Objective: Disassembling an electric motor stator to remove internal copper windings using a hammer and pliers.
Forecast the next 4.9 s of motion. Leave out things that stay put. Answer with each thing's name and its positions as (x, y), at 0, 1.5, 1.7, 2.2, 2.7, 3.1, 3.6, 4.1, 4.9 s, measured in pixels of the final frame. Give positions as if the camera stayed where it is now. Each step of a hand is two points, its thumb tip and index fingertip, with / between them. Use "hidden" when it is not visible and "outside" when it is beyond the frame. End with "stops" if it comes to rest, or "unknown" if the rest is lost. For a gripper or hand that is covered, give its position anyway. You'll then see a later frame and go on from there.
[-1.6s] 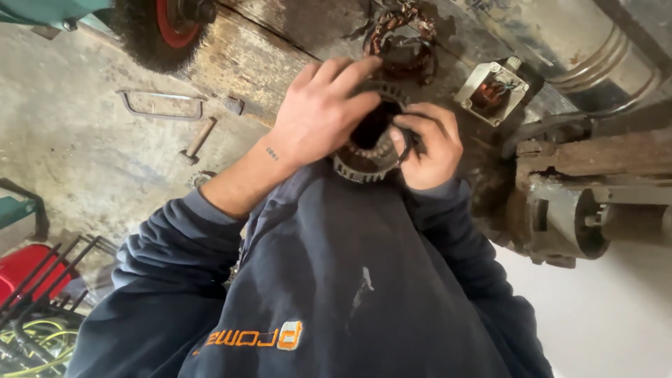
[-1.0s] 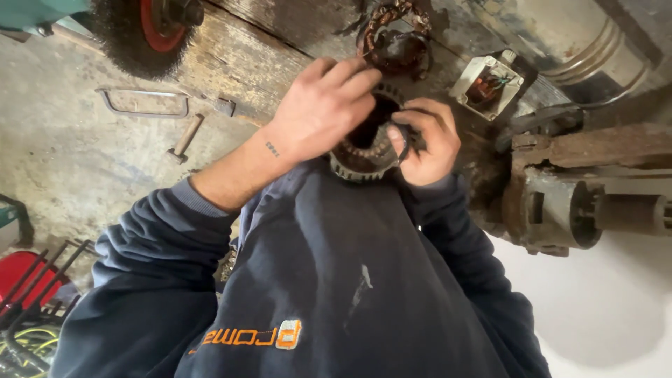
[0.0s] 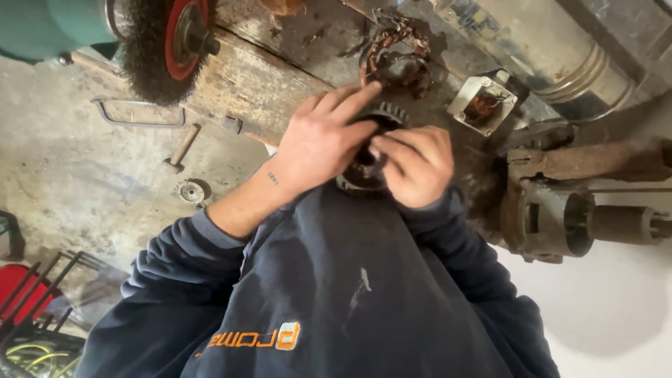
finned motor stator housing: (370, 149) (369, 153) (369, 154) (366, 148) (372, 148) (372, 120) stops
dark bunch of burnt winding wire: (378, 160) (391, 115) (386, 112) (392, 115) (396, 120) hidden hidden hidden hidden
left hand: (359, 139)/(371, 121) (366, 118)/(373, 97) (370, 116)/(375, 95) (289, 144)/(291, 125) (269, 170)/(271, 152) (256, 217)/(249, 205) (222, 259)/(224, 256) (202, 221)/(206, 221) (215, 202)/(215, 204)
right hand: (380, 149)/(380, 140) (400, 121)/(407, 98) (387, 119)/(397, 100) (380, 136)/(409, 77) (395, 134)/(415, 114) (380, 180)/(401, 167) (205, 253)/(201, 245) (200, 160)/(200, 151) (206, 136)/(201, 122)

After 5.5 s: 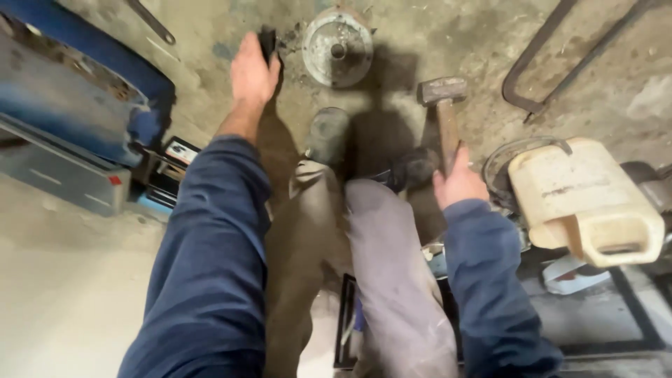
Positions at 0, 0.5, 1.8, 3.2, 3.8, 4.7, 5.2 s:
wooden-handled club hammer: (445, 113) (466, 202) outside outside outside outside outside
flat dark steel chisel: (268, 44) outside outside outside outside outside outside
left hand: (275, 51)/(259, 40) outside outside outside outside outside outside
right hand: (437, 172)/(467, 142) (439, 230)/(452, 222) outside outside outside outside outside

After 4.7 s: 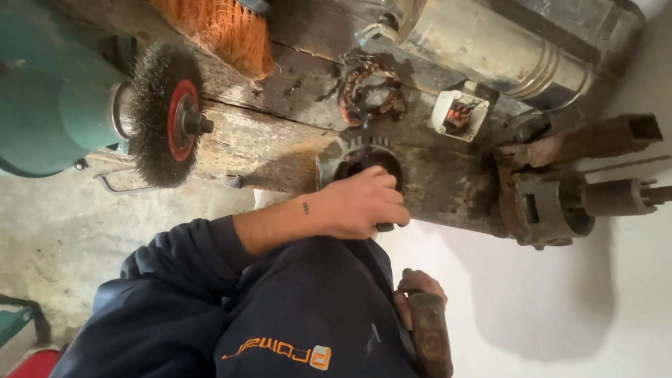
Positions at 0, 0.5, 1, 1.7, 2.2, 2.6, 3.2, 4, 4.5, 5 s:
wooden-handled club hammer: (428, 331) (418, 299) (446, 298) (422, 297) (423, 275) (430, 242) (410, 204) (408, 202) (416, 205) (419, 207)
flat dark steel chisel: (380, 208) (387, 208) (395, 210) (391, 215) (389, 207) (330, 186) (350, 159) (361, 166) (368, 170) (368, 165)
left hand: (385, 227)/(399, 225) (383, 223)/(406, 217) (391, 224)/(405, 216) (387, 218)/(407, 214) (381, 214)/(408, 203) (350, 193)/(353, 174) (348, 165)/(355, 147) (354, 178)/(364, 171) (381, 225)/(384, 225) (385, 228)/(391, 225)
right hand: (396, 289)/(403, 285) (390, 292)/(392, 285) (410, 291)/(405, 288) (392, 293)/(395, 296) (396, 278)/(402, 273) (407, 255)/(411, 254) (407, 217)/(405, 224) (405, 216)/(405, 217) (408, 216)/(408, 215) (408, 218)/(410, 221)

